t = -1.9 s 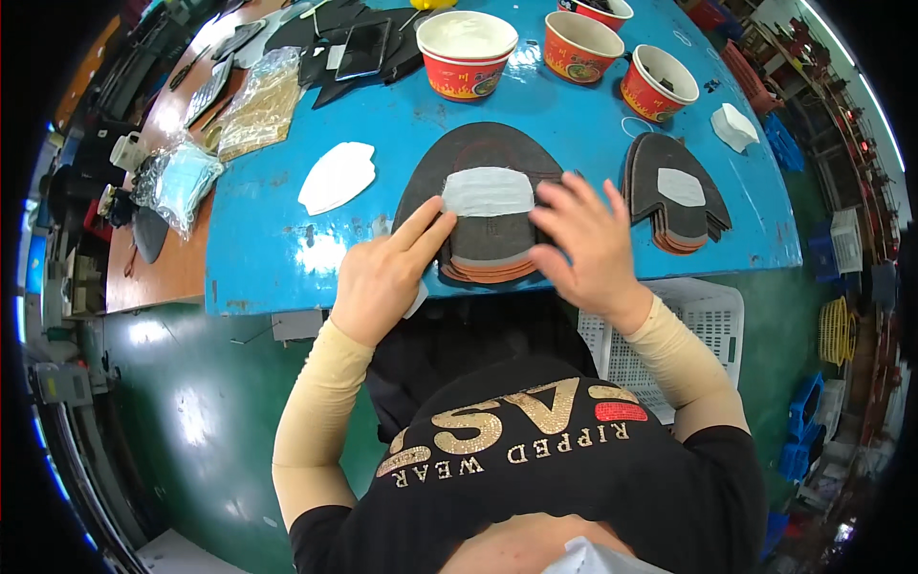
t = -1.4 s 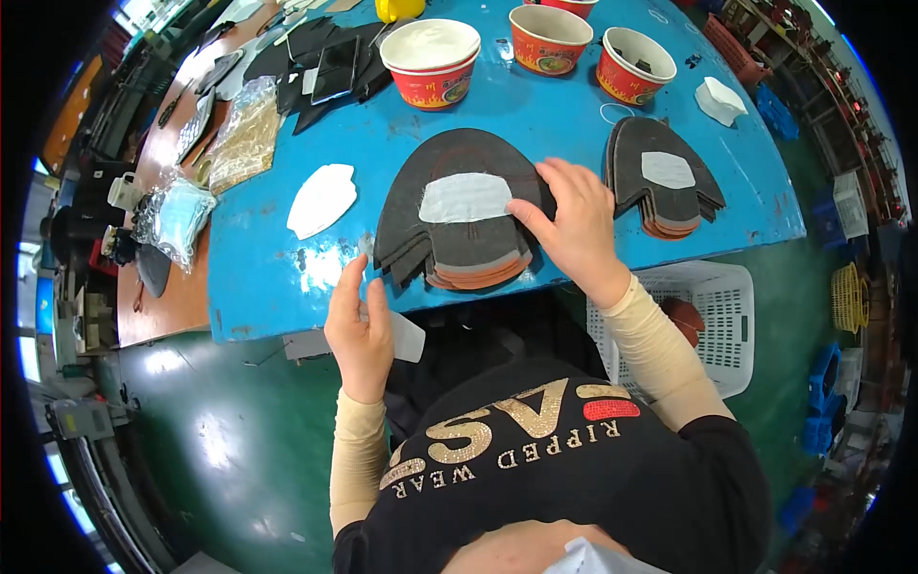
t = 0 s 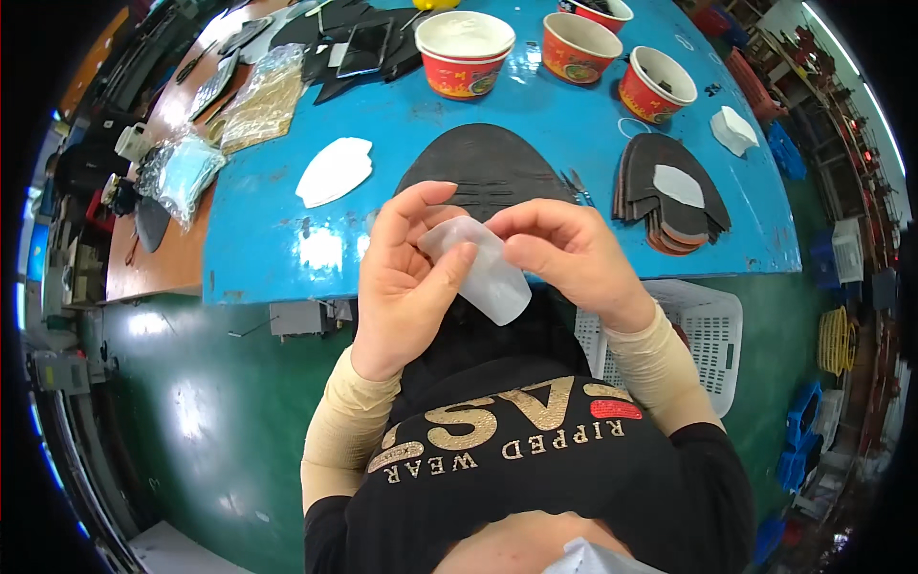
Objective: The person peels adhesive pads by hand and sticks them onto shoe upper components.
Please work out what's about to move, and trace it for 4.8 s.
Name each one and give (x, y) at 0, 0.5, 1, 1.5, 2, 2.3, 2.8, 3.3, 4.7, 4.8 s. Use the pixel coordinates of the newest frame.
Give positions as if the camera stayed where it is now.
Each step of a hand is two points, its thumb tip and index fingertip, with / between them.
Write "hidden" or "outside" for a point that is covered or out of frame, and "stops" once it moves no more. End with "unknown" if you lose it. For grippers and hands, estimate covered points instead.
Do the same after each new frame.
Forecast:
white adhesive pad: (480, 270) (474, 244) (487, 242) (495, 246) (482, 249) (470, 272) (479, 275) (495, 261) (509, 303) (510, 304)
left hand: (471, 252)/(447, 182) (453, 267)/(431, 217) (490, 272)/(483, 235) (477, 263)/(484, 242) (465, 258)/(478, 246) (453, 255)/(467, 247) (463, 260)/(472, 256) (361, 234)/(378, 233) (483, 315)/(479, 303) (480, 317)/(475, 305)
right hand: (512, 241)/(495, 223) (484, 230)/(487, 229) (503, 238)/(493, 234) (507, 249)/(494, 249) (494, 245)/(480, 253) (488, 251)/(475, 255) (481, 255)/(481, 257) (541, 275)/(543, 278) (525, 269)/(521, 246) (529, 273)/(526, 248)

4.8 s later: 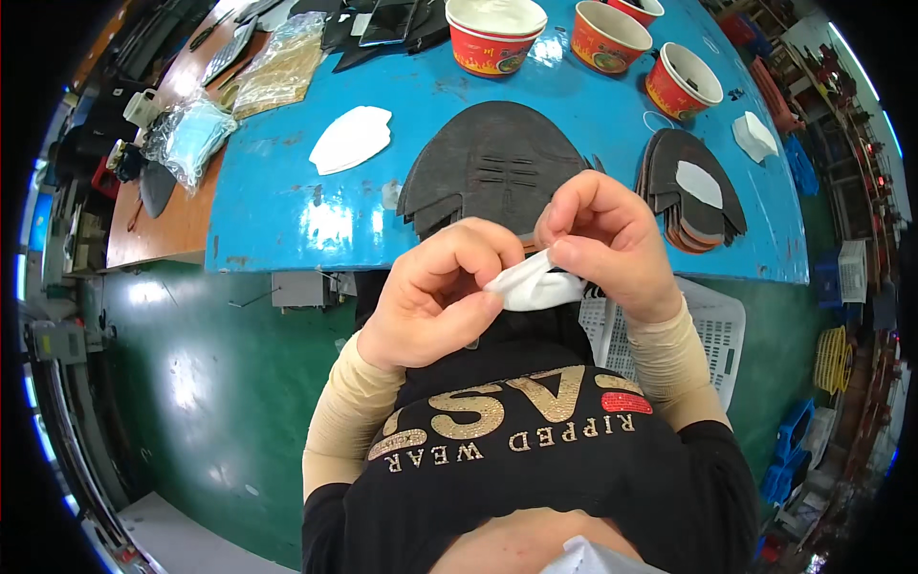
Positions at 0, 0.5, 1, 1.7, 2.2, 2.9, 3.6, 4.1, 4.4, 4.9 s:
white adhesive pad: (534, 284) (543, 287) (528, 262) (532, 258) (530, 239) (534, 231) (560, 279) (540, 279) (523, 296) (504, 276)
clear backing film: hidden hidden (470, 343) (457, 318) (475, 317) (473, 311) (471, 303) (454, 291) (454, 299) (453, 310)
left hand: (501, 296)/(497, 282) (526, 314)/(528, 281) (498, 278)/(496, 265) (477, 246)/(481, 234) (492, 249)/(491, 232) (492, 256)/(492, 215) (524, 311)/(532, 254) (499, 275)/(501, 269) (488, 246)/(488, 246) (490, 244)/(485, 238)
right hand: (555, 254)/(553, 228) (573, 243)/(577, 214) (592, 216)/(607, 196) (607, 234)/(634, 217) (547, 261)/(527, 236) (553, 243)/(541, 225) (569, 270)/(574, 257) (557, 267)/(558, 261) (550, 288)/(538, 262) (521, 246)/(517, 238)

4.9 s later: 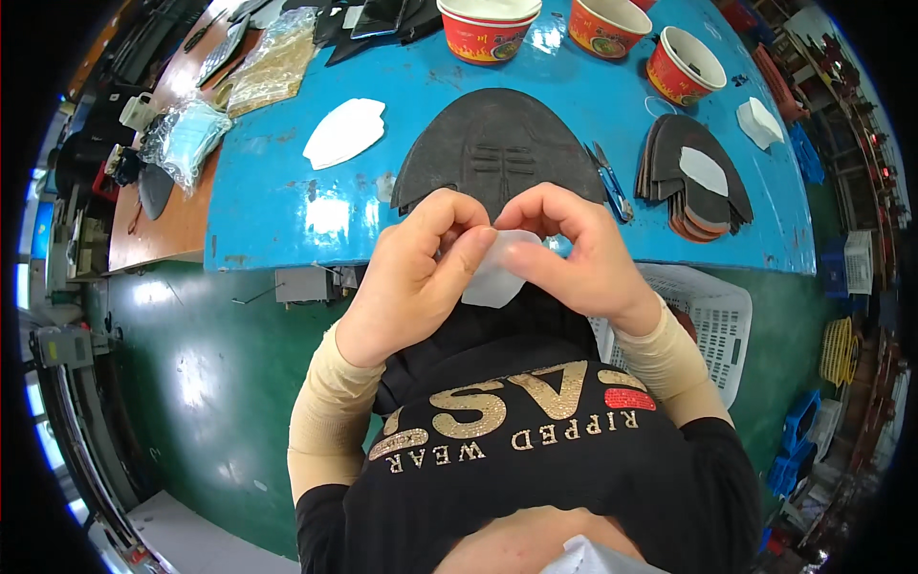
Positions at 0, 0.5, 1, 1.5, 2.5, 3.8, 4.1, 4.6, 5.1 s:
dark shoe upper: (501, 156) (501, 156) (501, 156) (501, 156) (501, 156) (710, 168) (713, 178) stops
white adhesive pad: (498, 268) (510, 220) (499, 217) (498, 155) (499, 159) (712, 170) (715, 178) stops
left hand: (482, 236)/(477, 230) (485, 249)/(489, 243) (464, 219)/(445, 228) (477, 149)/(446, 156) (455, 223)/(461, 185) (332, 224)/(362, 228) (430, 94)/(433, 57) outside (348, 134)/(341, 126)
right hand: (514, 238)/(510, 229) (549, 194)/(541, 186) (536, 200)/(542, 201) (534, 143)/(546, 147) (515, 236)/(529, 179) (754, 164)/(751, 159) (747, 172)/(757, 163) (683, 223)/(681, 213) (582, 212)/(580, 199)

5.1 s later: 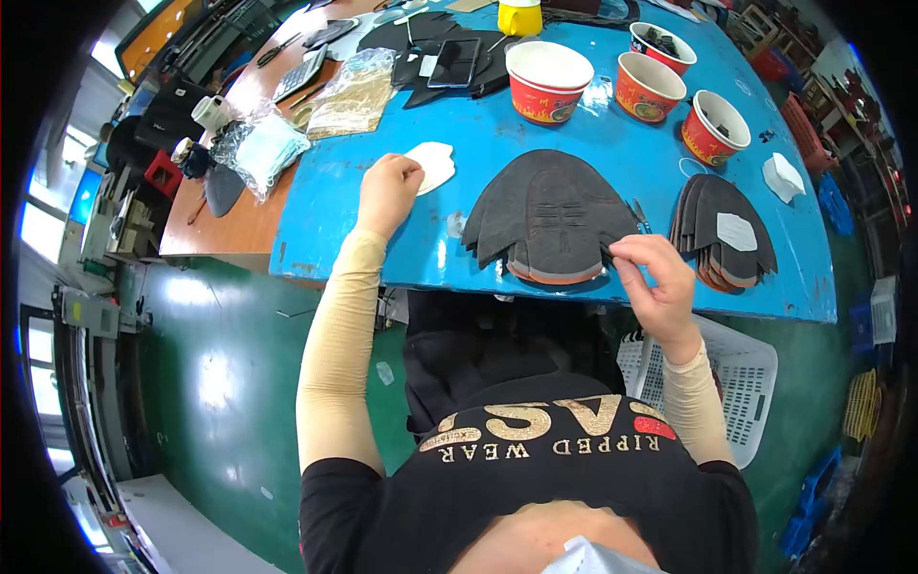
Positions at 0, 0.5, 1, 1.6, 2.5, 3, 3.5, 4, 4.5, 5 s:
white adhesive pad: (429, 166) (523, 247) (576, 233) (587, 240) (573, 238) (522, 232) (558, 221) (557, 274) (562, 213) (576, 213)
white adhesive pad: hidden hidden hidden hidden hidden (704, 210) (625, 304) (613, 332) (620, 253) (626, 299)
left hand: (421, 173)/(414, 165) (485, 249)/(488, 229) (573, 287)/(570, 245) (562, 263)/(567, 247) (552, 257)/(559, 245) (472, 226)/(486, 229) (574, 287)/(571, 253) (524, 266)/(521, 259) (535, 205)/(526, 201) (544, 231)/(551, 183)
right hand: (622, 260)/(621, 249) (562, 237)/(554, 215) (578, 250)/(580, 252) (590, 251)/(573, 254) (578, 251)/(564, 253) (737, 206)/(733, 212) (590, 244)/(571, 240) (588, 278)/(582, 279) (587, 212)/(590, 212) (621, 229)/(607, 196)

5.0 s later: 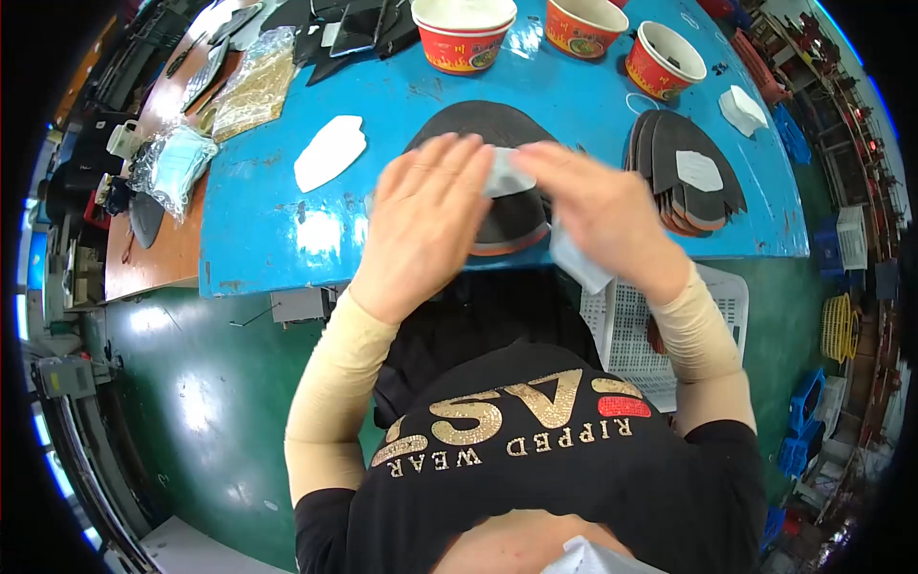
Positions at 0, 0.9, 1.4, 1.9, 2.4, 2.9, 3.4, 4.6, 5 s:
dark shoe upper: (496, 169) (477, 178) (550, 176) (678, 167) (688, 166) stops
white adhesive pad: (503, 172) (479, 174) (549, 193) (680, 166) (690, 165) stops
white adhesive pad: (577, 261) (588, 230) (660, 257) (733, 207) (606, 227) (490, 266) (489, 238) (500, 215) (491, 218)
left hand: (470, 198)/(469, 143) (429, 253)/(381, 189) (418, 244)/(384, 195) (448, 262)/(433, 213) (601, 302)/(584, 220) (472, 264)/(478, 265) (507, 279)/(505, 254) (503, 276)/(481, 244) (492, 268)/(475, 246)
right hand: (561, 183)/(540, 147) (566, 185)/(578, 163) (678, 198)/(677, 185) (733, 175)/(731, 176) (628, 163)/(638, 143) (530, 220)/(513, 218) (510, 230)/(512, 230) (507, 247)/(494, 248) (494, 242)/(487, 244)

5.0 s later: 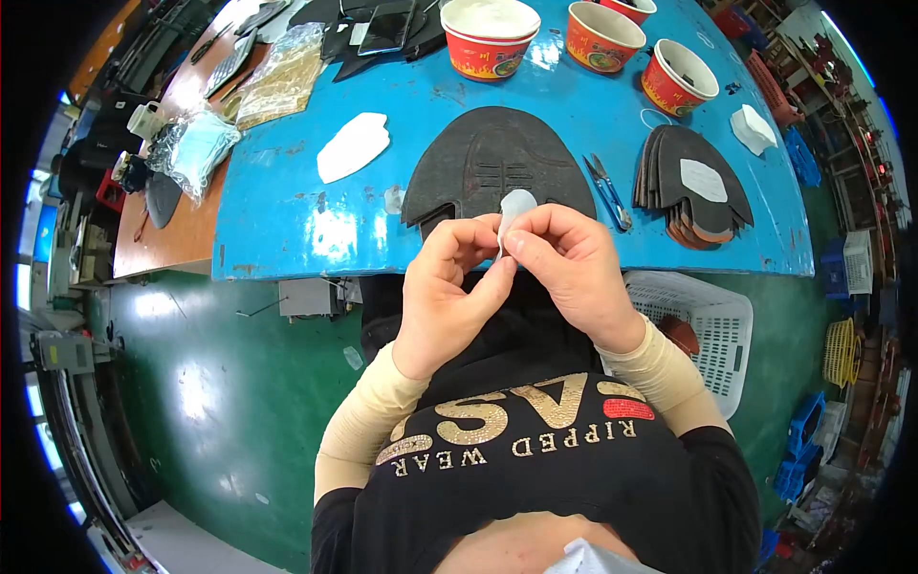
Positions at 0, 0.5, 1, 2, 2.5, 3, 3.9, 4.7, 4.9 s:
white adhesive pad: (514, 215) (488, 227) (506, 254) (508, 261) (503, 246) (519, 244) (528, 221) (500, 164) (497, 173)
clear backing film: hidden (594, 194) hidden hidden (568, 322) (574, 315) (614, 261) hidden hidden
left hand: (510, 264)/(496, 241) (416, 241)/(426, 237) (423, 239)/(440, 239) (473, 246)/(486, 277) (471, 262)/(493, 275) (484, 275)/(504, 286) (489, 236)/(498, 219) (481, 207)/(489, 175) (479, 214)/(487, 185)
right hand: (515, 238)/(507, 240) (648, 181)/(642, 184) (580, 262)/(564, 234) (552, 271)/(547, 264) (567, 247)/(563, 246) (584, 217)/(578, 217) (566, 191)/(556, 194) (534, 168)/(537, 161) (534, 180)/(535, 168)

